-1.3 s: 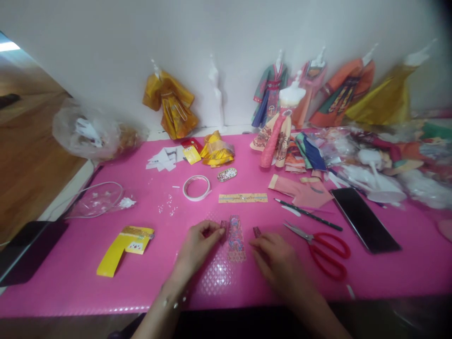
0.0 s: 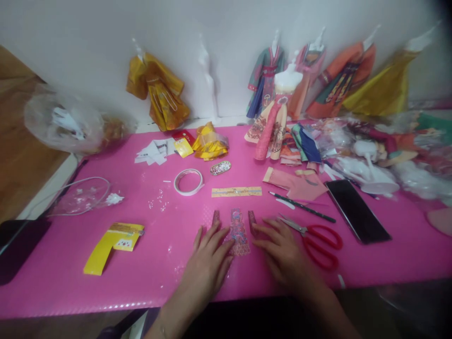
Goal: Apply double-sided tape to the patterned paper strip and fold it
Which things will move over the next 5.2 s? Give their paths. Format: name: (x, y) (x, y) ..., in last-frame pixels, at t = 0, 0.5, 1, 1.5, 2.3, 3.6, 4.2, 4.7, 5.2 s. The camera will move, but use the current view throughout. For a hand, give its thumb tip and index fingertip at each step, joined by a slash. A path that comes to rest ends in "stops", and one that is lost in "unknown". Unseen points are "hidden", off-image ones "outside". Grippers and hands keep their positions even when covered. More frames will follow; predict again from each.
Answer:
left hand: (227, 253)/(236, 241) (226, 270)/(238, 256) (227, 270)/(239, 254) (226, 262)/(236, 255) (227, 246)/(232, 230) (230, 244)/(235, 232) (228, 246)/(235, 232) (223, 242)/(232, 238) (229, 245)/(234, 235)
right hand: (266, 247)/(251, 244) (263, 255)/(251, 258) (249, 244)/(240, 239) (246, 247)/(240, 232) (247, 247)/(241, 231) (257, 240)/(246, 235) (255, 239)/(242, 236) stops

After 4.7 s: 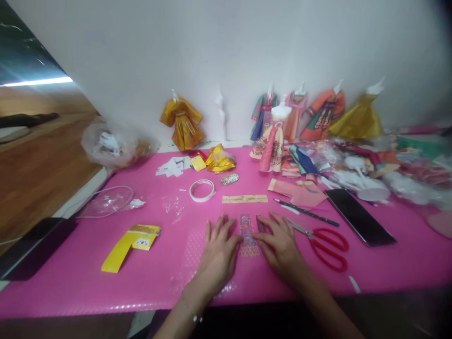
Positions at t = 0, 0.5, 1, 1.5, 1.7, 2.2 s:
left hand: (234, 242)/(242, 240) (239, 246)/(244, 237) (237, 248)/(242, 238) (138, 220)/(143, 217) (119, 231)/(118, 230) (193, 204)/(192, 196)
right hand: (263, 240)/(252, 237) (261, 240)/(251, 237) (257, 246)/(252, 237) (263, 249)/(256, 238) (262, 247)/(257, 239) (262, 244)/(257, 237)

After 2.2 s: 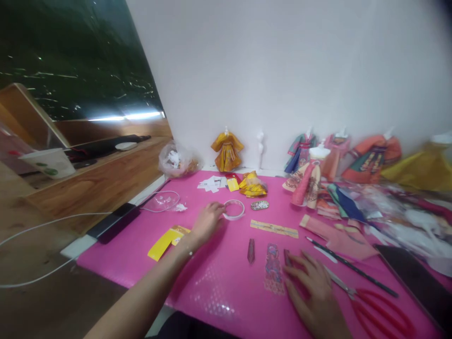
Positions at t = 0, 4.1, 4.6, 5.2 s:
white double-sided tape roll: (234, 209) hidden hidden outside

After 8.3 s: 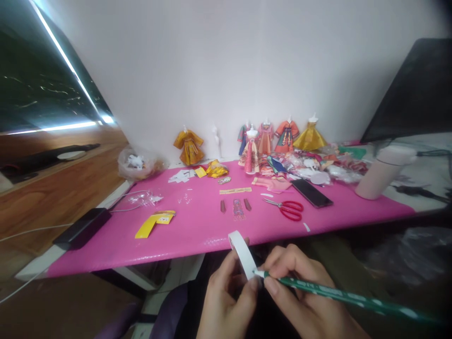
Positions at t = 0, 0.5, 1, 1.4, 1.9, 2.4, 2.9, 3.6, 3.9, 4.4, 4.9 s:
left hand: (259, 275)/(255, 243) (254, 276)/(256, 254) (254, 277)/(257, 252) (254, 278)/(252, 251) (254, 280)/(256, 253) (254, 277)/(254, 251) (254, 281)/(257, 258) (256, 280)/(259, 258) (257, 282)/(261, 263) stops

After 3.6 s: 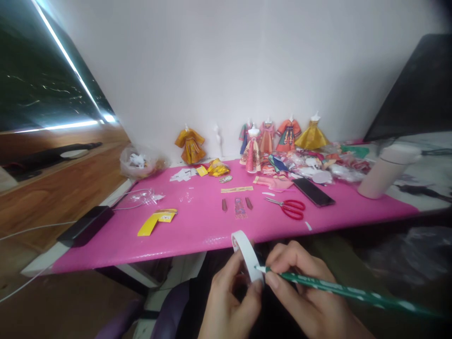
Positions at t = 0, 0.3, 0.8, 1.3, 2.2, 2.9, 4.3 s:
left hand: (259, 278)/(261, 256) (260, 279)/(263, 261) (259, 280)/(265, 262) (258, 282)/(263, 263) (262, 285)/(270, 276) (260, 285)/(266, 268) (262, 290)/(269, 266)

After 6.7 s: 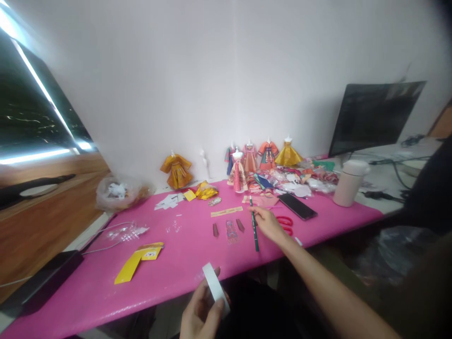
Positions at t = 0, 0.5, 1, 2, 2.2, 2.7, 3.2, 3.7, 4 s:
green patterned pencil: (254, 224) hidden hidden (242, 219) stops

